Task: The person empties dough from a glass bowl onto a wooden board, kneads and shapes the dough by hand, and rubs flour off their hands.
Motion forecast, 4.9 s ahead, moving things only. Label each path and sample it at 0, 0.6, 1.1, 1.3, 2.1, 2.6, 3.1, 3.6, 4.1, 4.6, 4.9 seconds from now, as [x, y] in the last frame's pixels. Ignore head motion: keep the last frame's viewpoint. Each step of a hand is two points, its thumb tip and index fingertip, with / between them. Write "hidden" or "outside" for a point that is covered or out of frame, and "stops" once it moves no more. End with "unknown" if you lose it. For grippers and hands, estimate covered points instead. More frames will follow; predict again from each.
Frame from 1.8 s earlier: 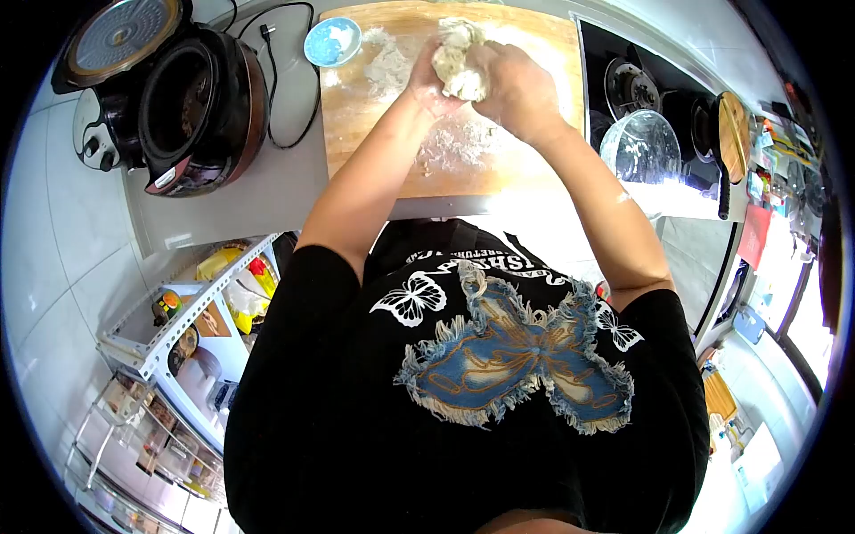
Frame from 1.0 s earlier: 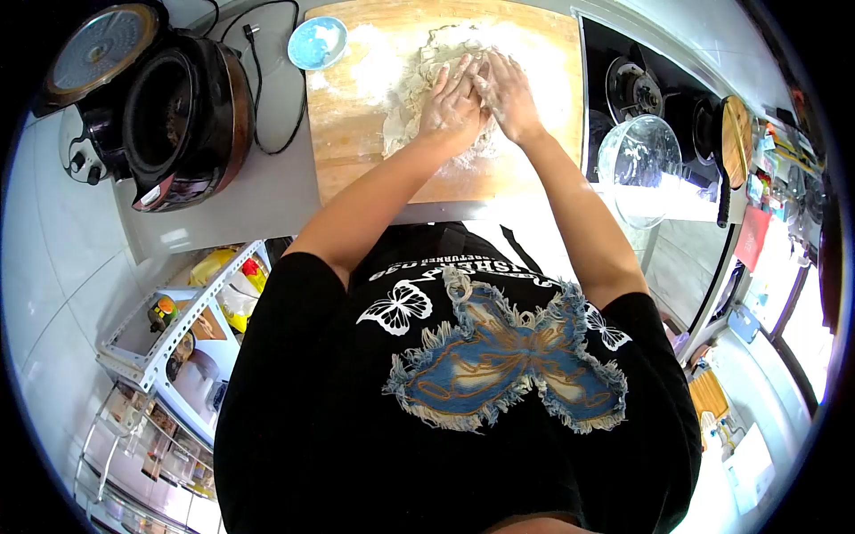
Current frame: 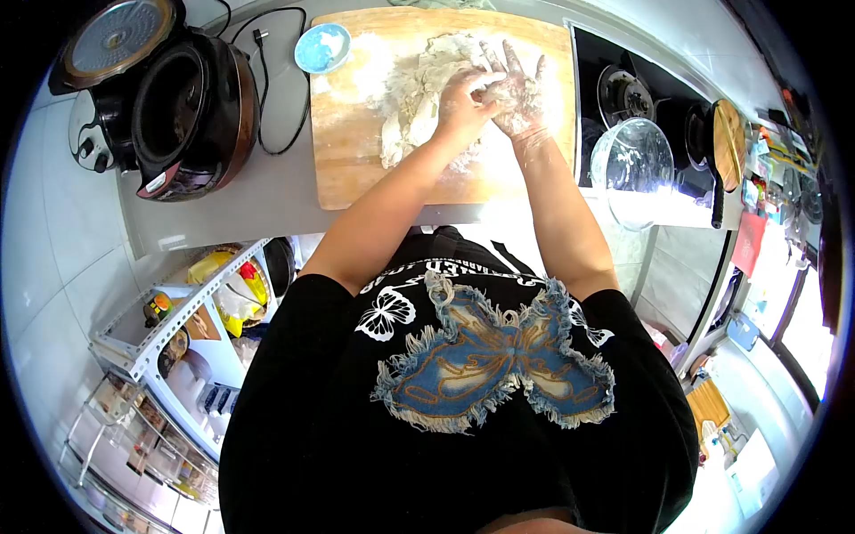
left hand: [509, 105]/[504, 77] [488, 100]/[487, 73] [489, 73]/[491, 62] [496, 74]/[495, 60] [513, 67]/[494, 48] [493, 72]/[489, 74] [509, 80]/[489, 49] [456, 80]/[436, 66] [464, 82]/[467, 93] [470, 103]/[459, 92] [476, 82]/[467, 83]
right hand: [543, 58]/[501, 43] [520, 75]/[482, 57] [496, 76]/[473, 70] [502, 72]/[467, 66] [501, 56]/[470, 52] [510, 64]/[473, 53] [513, 84]/[483, 61] [538, 72]/[502, 56] [506, 66]/[486, 42] [516, 68]/[496, 48] [517, 74]/[480, 56]

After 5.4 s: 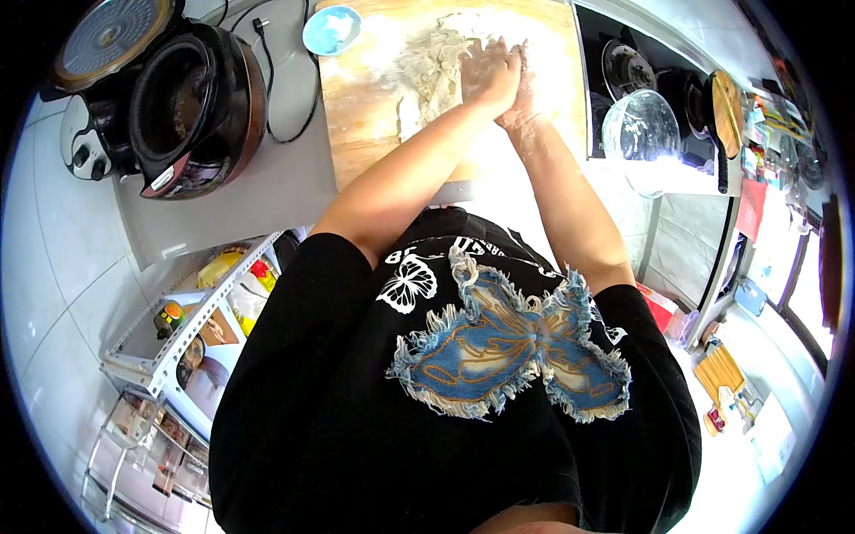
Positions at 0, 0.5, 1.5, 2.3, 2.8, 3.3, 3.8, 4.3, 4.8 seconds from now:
left hand: [520, 51]/[501, 40] [522, 50]/[512, 49] [488, 29]/[495, 33] [493, 67]/[493, 63] [496, 54]/[492, 67] [476, 35]/[476, 56] [503, 44]/[499, 57] [517, 44]/[501, 32] [429, 69]/[421, 49]
right hand: [522, 49]/[489, 38] [521, 51]/[483, 39] [496, 58]/[474, 53] [493, 62]/[481, 64] [472, 76]/[474, 71] [490, 87]/[486, 68] [496, 47]/[482, 37] [531, 37]/[502, 29] [534, 49]/[531, 29]

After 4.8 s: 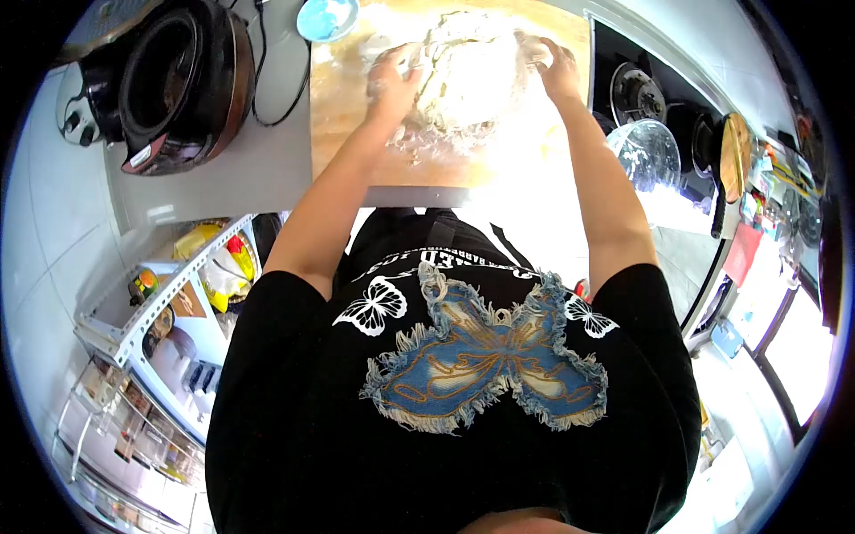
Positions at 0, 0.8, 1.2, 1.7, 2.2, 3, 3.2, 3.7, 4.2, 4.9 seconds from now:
left hand: [423, 67]/[418, 45] [475, 94]/[472, 72] [486, 126]/[490, 74] [407, 127]/[388, 99] [415, 158]/[415, 149] [454, 79]/[449, 80] [444, 84]/[448, 80] [395, 120]/[397, 111] [453, 163]/[461, 150] [392, 138]/[393, 119]
right hand: [541, 59]/[541, 38] [496, 83]/[521, 59] [493, 76]/[515, 53] [534, 118]/[541, 112] [490, 140]/[493, 131] [491, 89]/[492, 76] [550, 105]/[552, 91] [563, 79]/[563, 76] [537, 115]/[540, 102] [508, 138]/[514, 126]

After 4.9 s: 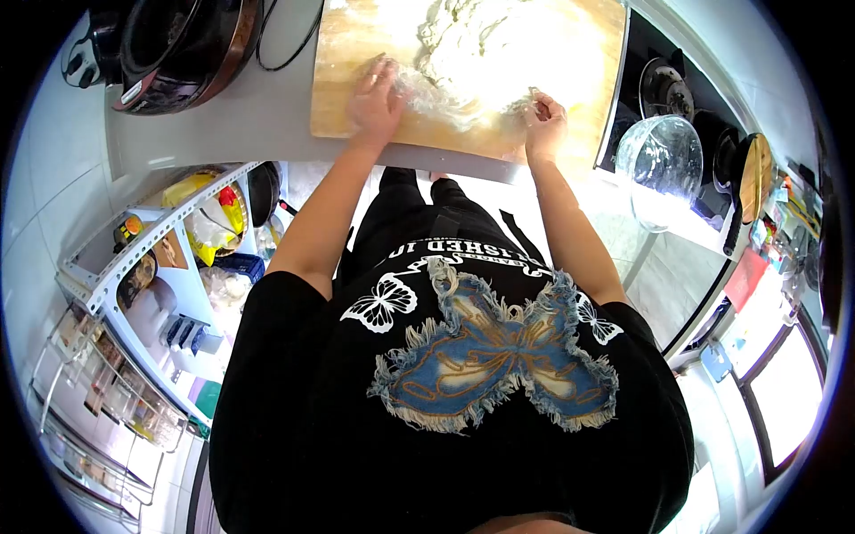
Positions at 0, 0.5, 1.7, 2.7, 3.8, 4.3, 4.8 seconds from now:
left hand: [401, 91]/[404, 70] [429, 81]/[432, 72] [473, 15]/[486, 36] [490, 20]/[506, 23] [497, 30]/[500, 45] outside/[487, 15] [514, 39]/[506, 41]
right hand: [527, 110]/[535, 98] [476, 89]/[473, 78] [529, 52]/[507, 36] [550, 53]/[503, 27] [524, 52]/[490, 31] [567, 33]/[499, 17] [558, 19]/outside

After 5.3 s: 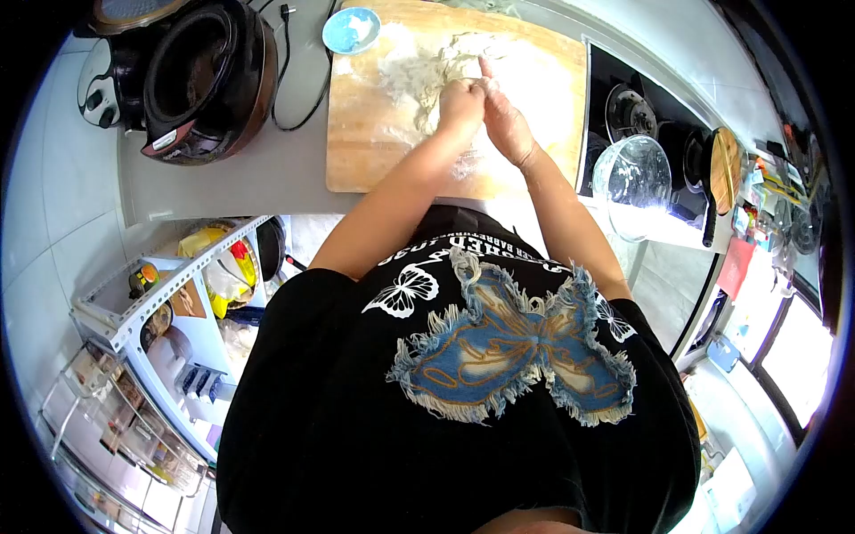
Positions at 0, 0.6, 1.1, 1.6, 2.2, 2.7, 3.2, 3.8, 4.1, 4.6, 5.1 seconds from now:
left hand: [485, 86]/[488, 93] [476, 77]/[466, 79] [466, 73]/[492, 69] [467, 71]/[505, 73] [451, 76]/[505, 83] [514, 119]/[508, 81] [492, 125]/[507, 91] [490, 98]/[497, 96] [489, 80]/[499, 88] [478, 83]/[487, 88] [542, 117]/[514, 83]
right hand: [509, 79]/[481, 67] [472, 115]/[469, 78] [481, 105]/[510, 80] [487, 78]/[473, 81] [489, 89]/[480, 91] [511, 82]/[489, 88] [500, 86]/[489, 86] [489, 79]/[494, 92] [483, 84]/[485, 91] [481, 94]/[480, 88] [545, 83]/[508, 62]

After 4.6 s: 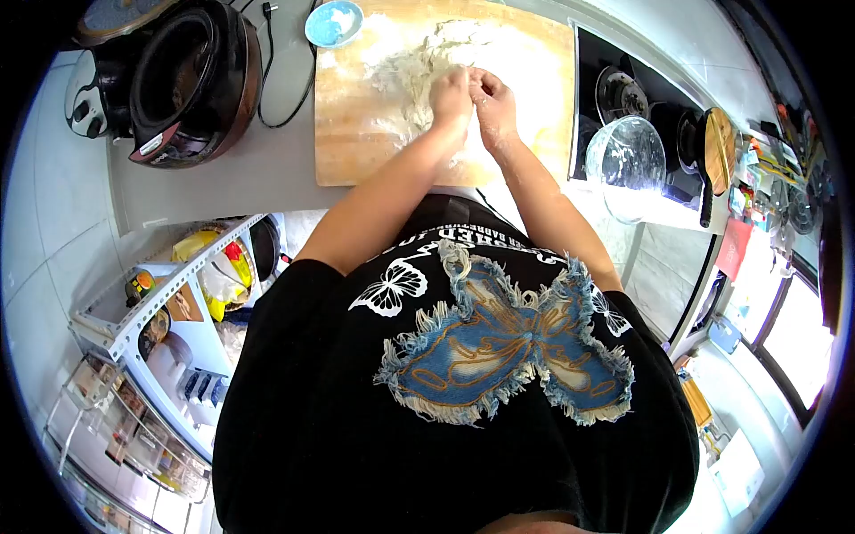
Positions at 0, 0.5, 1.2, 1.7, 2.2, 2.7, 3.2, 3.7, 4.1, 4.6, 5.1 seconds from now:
lump of pale dough: [460, 73] [460, 73] [459, 71] [466, 87] [469, 78] [440, 89] [454, 58] [443, 84] [444, 96] [446, 51] [453, 90]
left hand: [463, 69]/[473, 74] [530, 100]/[500, 67] [502, 66]/[502, 37] [471, 35]/[450, 9] [480, 68]/[490, 48] [460, 71]/[462, 64] [466, 37]/[456, 35] [479, 80]/[470, 77] [454, 88]/[456, 75] [456, 25]/[442, 31] [462, 80]/[442, 72]
right hand: [467, 80]/[466, 73] [532, 65]/[493, 46] [488, 134]/[482, 99] [513, 83]/[514, 87] [513, 24]/[502, 26] [456, 83]/[465, 79] [468, 38]/[477, 39] [459, 43]/[467, 39] [454, 90]/[457, 82] [456, 26]/[463, 26] [461, 88]/[467, 91]

